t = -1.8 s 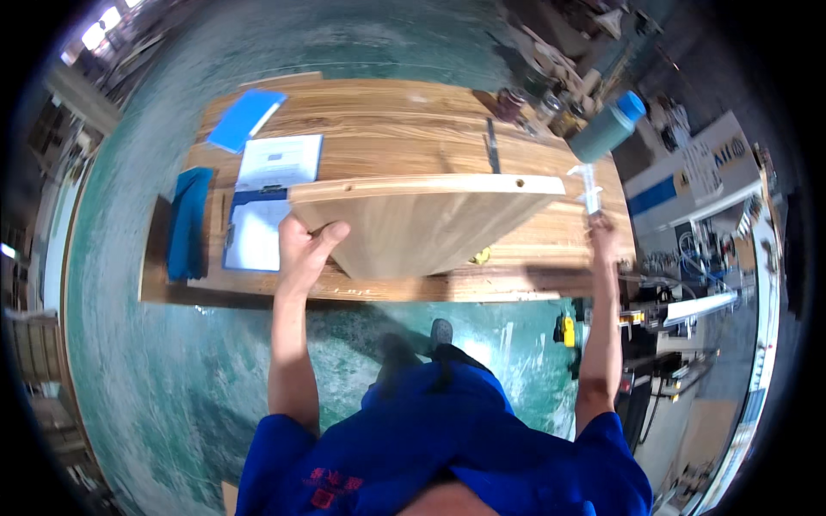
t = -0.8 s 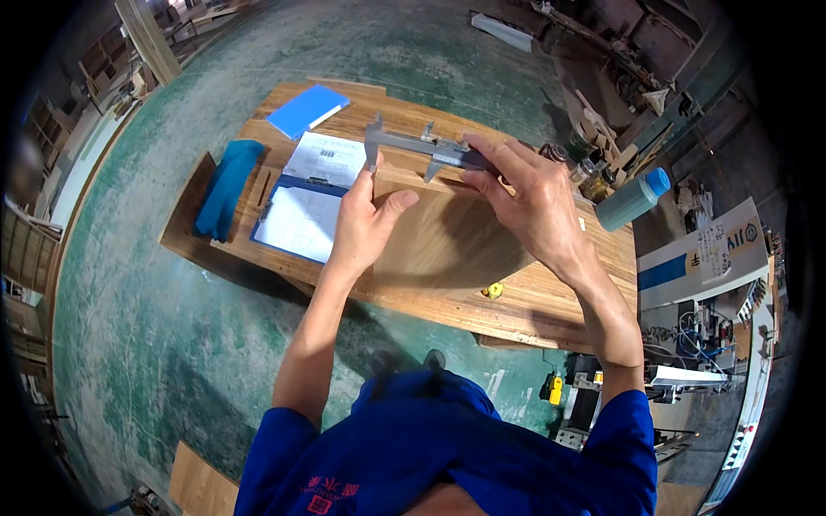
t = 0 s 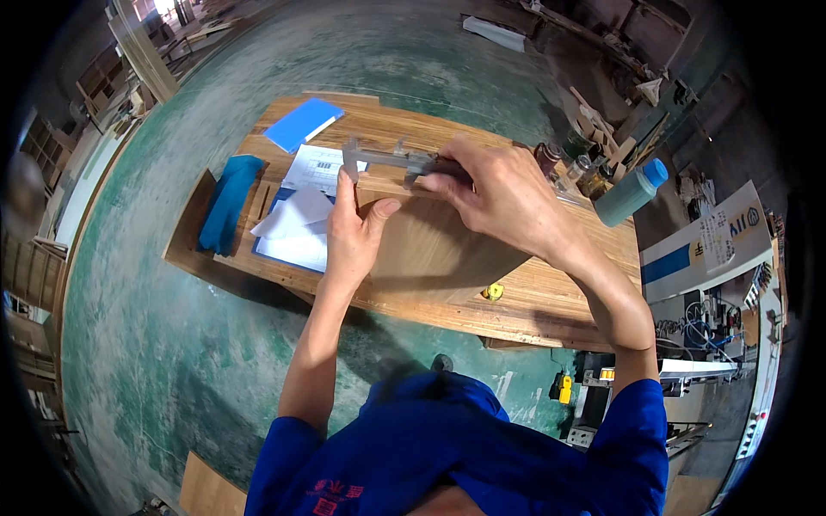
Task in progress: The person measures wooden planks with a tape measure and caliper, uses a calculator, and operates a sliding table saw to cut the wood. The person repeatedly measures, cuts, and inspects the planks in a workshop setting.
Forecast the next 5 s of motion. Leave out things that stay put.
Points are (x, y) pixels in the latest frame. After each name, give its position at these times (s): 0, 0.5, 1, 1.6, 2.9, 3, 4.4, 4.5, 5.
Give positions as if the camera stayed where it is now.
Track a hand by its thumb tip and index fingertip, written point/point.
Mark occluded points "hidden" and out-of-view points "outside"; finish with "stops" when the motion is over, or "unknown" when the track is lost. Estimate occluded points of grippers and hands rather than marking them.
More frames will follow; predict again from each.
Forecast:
wooden board: (436, 239) (453, 245) (453, 245) (455, 243) (454, 244) (451, 242) (457, 242) (462, 243) (415, 256)
steel vernier caliper: (413, 161) (483, 103) (601, 201) (598, 207) (554, 155) (514, 161) (597, 160) (578, 233) (537, 290)
left hand: (399, 200)/(367, 162) (387, 202)/(350, 169) (376, 199)/(339, 174) (378, 203)/(332, 175) (383, 205)/(353, 174) (388, 206)/(356, 174) (389, 207)/(356, 177) (380, 206)/(352, 179) (338, 228)/(327, 202)
right hand: (441, 176)/(458, 172) (504, 133)/(511, 135) (609, 212)/(615, 211) (601, 219)/(608, 212) (572, 177)/(573, 184) (526, 177)/(534, 183) (599, 187)/(594, 202) (576, 239)/(575, 253) (528, 291)/(532, 287)

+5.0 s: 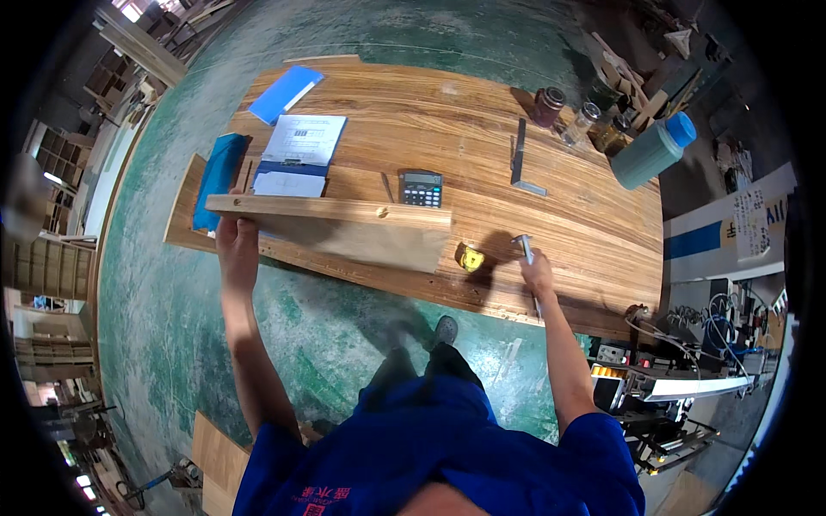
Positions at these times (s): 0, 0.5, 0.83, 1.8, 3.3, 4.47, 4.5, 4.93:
wooden board: (338, 232) (336, 237) (365, 292) (633, 496) (706, 422) (711, 419) stops
left hand: (245, 216)/(245, 188) (285, 246)/(276, 224) (319, 285)/(322, 256) (619, 489)/(615, 479) (701, 394)/(702, 392) (725, 362)/(723, 351) (725, 361)/(723, 348) (712, 384)/(710, 380)
right hand: (522, 261)/(529, 257) (415, 272)/(430, 261) (462, 380)/(483, 374) outside (681, 461)/(676, 463) (688, 456)/(686, 453) (688, 456)/(686, 454) (684, 461)/(681, 461)

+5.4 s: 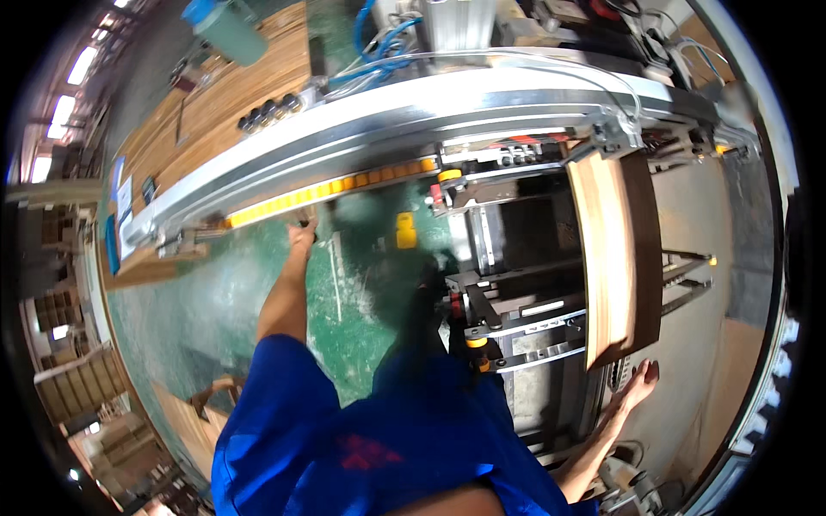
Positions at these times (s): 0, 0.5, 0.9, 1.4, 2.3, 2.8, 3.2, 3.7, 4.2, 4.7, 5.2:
wooden board: (619, 255) (619, 255) (619, 255) (619, 255) (611, 238) (605, 237) (620, 240) (615, 239) stops
claw hammer with wooden handle: (302, 217) (315, 249) (325, 259) (328, 297) (664, 270) (670, 241) (682, 214) (672, 216) (514, 281) (308, 235) (259, 161)
left hand: (315, 220)/(290, 223) (332, 288)/(330, 296) (345, 301)/(339, 309) (359, 327)/(356, 328) (567, 163)/(566, 170) (560, 159)/(563, 163) (561, 162)/(564, 163) (558, 166)/(559, 165) (451, 275)/(444, 272) (305, 359)/(306, 360) (311, 362)/(314, 365)
right hand: (647, 362)/(654, 360) (581, 314)/(579, 308) (492, 307)/(490, 293) (506, 305)/(504, 298) (660, 266)/(656, 270) (672, 234)/(672, 225) (686, 192)/(680, 182) (670, 208)/(672, 200) (534, 338)/(539, 323) (322, 266)/(333, 270) (279, 234)/(281, 232)

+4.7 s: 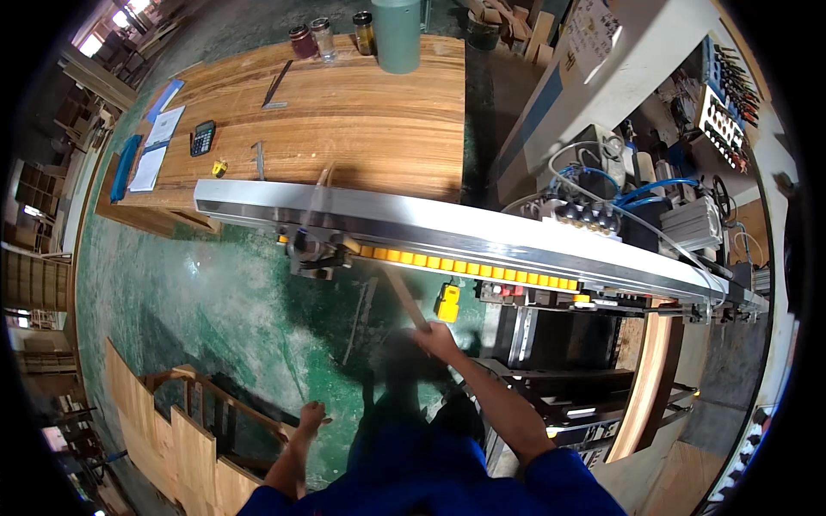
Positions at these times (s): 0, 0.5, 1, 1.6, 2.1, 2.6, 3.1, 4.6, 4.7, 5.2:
wooden board: (649, 381) (649, 381) (649, 381) (649, 381) (649, 381) (638, 357) (645, 362) (700, 418) (700, 418) (642, 360)
claw hammer with wooden handle: (404, 294) (371, 186) hidden hidden hidden hidden hidden hidden hidden hidden
left hand: (327, 407)/(325, 409) (339, 415)/(340, 419) (362, 382)/(361, 378) (477, 361)/(472, 359) (532, 315)/(522, 293) (541, 182)/(510, 144) (531, 167)/(504, 125) (525, 167)/(500, 127) (522, 166)/(496, 126) (536, 178)/(512, 135)
right hand: (412, 332)/(419, 339) (364, 276)/(363, 274) (486, 363)/(484, 350) unknown

